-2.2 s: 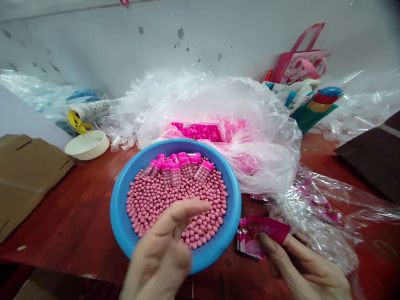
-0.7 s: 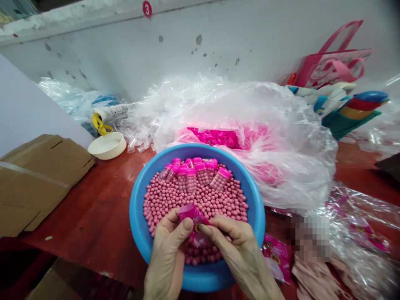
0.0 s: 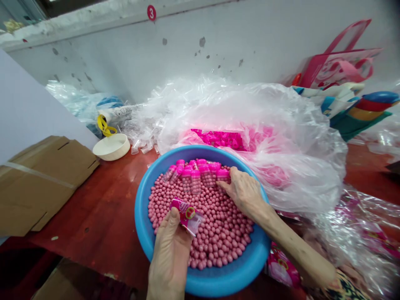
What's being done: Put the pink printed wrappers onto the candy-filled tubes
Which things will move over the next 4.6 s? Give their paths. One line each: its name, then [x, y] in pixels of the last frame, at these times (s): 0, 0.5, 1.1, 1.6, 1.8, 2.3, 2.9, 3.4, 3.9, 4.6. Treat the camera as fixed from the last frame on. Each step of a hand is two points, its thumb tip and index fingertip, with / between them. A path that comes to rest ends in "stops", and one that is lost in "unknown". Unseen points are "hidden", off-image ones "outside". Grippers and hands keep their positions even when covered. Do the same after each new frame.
pink printed wrapper: [187, 216] [186, 225] [188, 223] [195, 216] [190, 210] [186, 210] [186, 210] [184, 211] [187, 212] [195, 220]
candy-filled tube with pink cap: [223, 178] [222, 217] [214, 208] [214, 210] [210, 207] [218, 225] [212, 228] [210, 239] [212, 238] [216, 240]
left hand: [178, 207]/[179, 204] [180, 206]/[186, 202] [191, 211]/[193, 210] [186, 206]/[185, 201] [181, 207]/[183, 201] [179, 207]/[181, 199] [195, 209]/[189, 204] [197, 211]/[193, 208] [198, 214]/[196, 211] [204, 228]/[207, 211]
right hand: [221, 180]/[224, 173] [219, 213]/[221, 214] [198, 220]/[201, 238] [215, 203]/[217, 209] [214, 210]/[213, 212] [212, 225]/[215, 218] [213, 234]/[212, 213] [207, 243]/[205, 219] [209, 246]/[209, 223] [213, 250]/[209, 229]

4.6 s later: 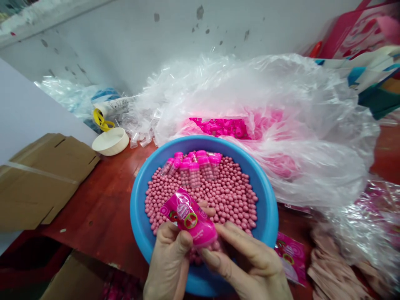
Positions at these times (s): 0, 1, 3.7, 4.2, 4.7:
pink printed wrapper: [291, 259] [291, 259] [291, 259] [291, 259] [286, 253]
left hand: [195, 230]/[202, 208] [206, 228]/[203, 218] outside outside/[353, 277] [277, 267]/[279, 253]
right hand: [207, 250]/[204, 228] [198, 255]/[201, 236] unknown

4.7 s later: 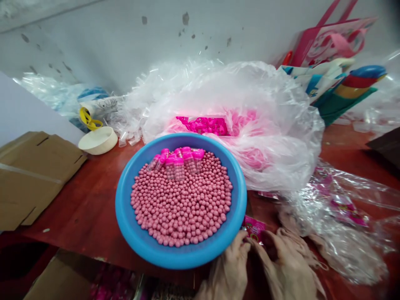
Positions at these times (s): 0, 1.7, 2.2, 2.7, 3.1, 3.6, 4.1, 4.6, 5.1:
pink printed wrapper: [254, 230] [200, 220] [162, 199] [160, 196] [160, 196] [166, 193] [174, 194] stops
candy-filled tube with pink cap: [189, 163] [189, 163] [188, 161] [192, 186] [183, 207] [187, 215] [188, 225] [187, 224] [187, 217]
left hand: [246, 243]/[250, 233] [207, 225]/[202, 217] [161, 194]/[156, 188] [157, 192]/[155, 188] [156, 192]/[156, 188] [169, 192]/[169, 191] [177, 198]/[174, 192] [179, 201]/[181, 202] [179, 202]/[178, 202]

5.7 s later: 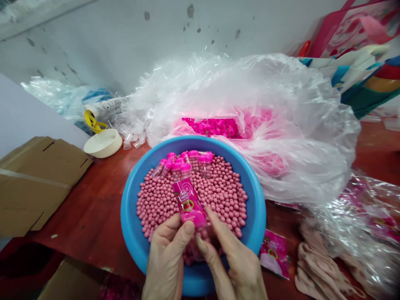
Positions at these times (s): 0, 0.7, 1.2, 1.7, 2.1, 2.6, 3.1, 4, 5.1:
pink printed wrapper: [189, 204] [189, 203] [190, 202] [187, 198] [189, 203] [185, 198] [186, 208] [171, 203] [171, 203]
candy-filled tube with pink cap: [199, 234] [198, 235] [198, 234] [193, 230] [191, 238] [188, 234] [197, 257] [186, 238] [188, 231]
left hand: [195, 218]/[195, 213] [193, 218]/[194, 214] [192, 216]/[194, 206] [188, 216]/[189, 215] [186, 222]/[185, 216] [180, 209]/[189, 206] [196, 223]/[201, 216] [179, 205]/[193, 202] [186, 224]/[189, 206]
right hand: [205, 243]/[210, 207] [203, 240]/[204, 216] [203, 234]/[205, 210] [201, 230]/[198, 206] [202, 228]/[188, 224] [198, 236]/[197, 212] [197, 244]/[184, 228] [196, 237]/[184, 220] [196, 237]/[187, 217]

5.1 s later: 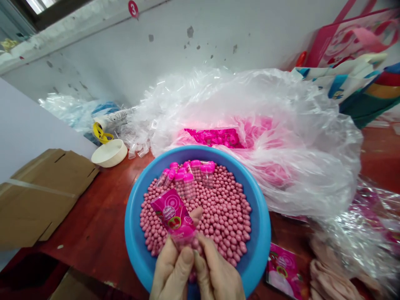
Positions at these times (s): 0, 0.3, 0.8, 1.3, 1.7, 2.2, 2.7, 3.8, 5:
pink printed wrapper: [174, 216] [184, 219] [197, 215] [200, 215] [207, 220] [184, 206] [177, 210] [178, 221] [181, 227]
candy-filled tube with pink cap: [189, 247] [198, 251] [203, 251] [197, 247] [201, 247] [189, 235] [187, 242] [185, 244] [185, 247]
left hand: [189, 238]/[192, 219] [199, 243]/[202, 228] [205, 242]/[210, 233] [200, 238]/[203, 233] [213, 245]/[213, 240] [186, 227]/[186, 225] [185, 217]/[195, 216] [180, 228]/[191, 228] [177, 227]/[196, 225]
right hand: [199, 252]/[190, 230] [206, 237]/[199, 221] [210, 232]/[200, 234] [204, 239]/[193, 234] [193, 228]/[199, 234] [202, 250]/[195, 232] [188, 258]/[186, 239] [185, 247]/[186, 236] [190, 254]/[186, 246]

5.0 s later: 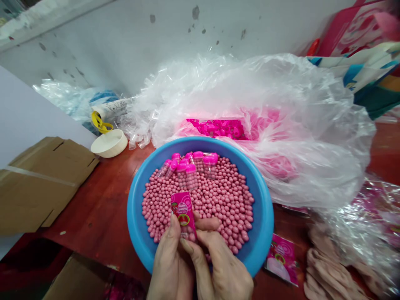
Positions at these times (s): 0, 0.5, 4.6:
pink printed wrapper: [184, 215] [129, 223] hidden
candy-filled tube with pink cap: [188, 234] [142, 238] hidden
pink printed wrapper: [282, 259] [282, 259] [285, 250]
left hand: [180, 215]/[199, 214] [142, 233]/[150, 223] unknown
right hand: [193, 241]/[189, 233] [208, 272]/[193, 266] [295, 249]/[289, 241]

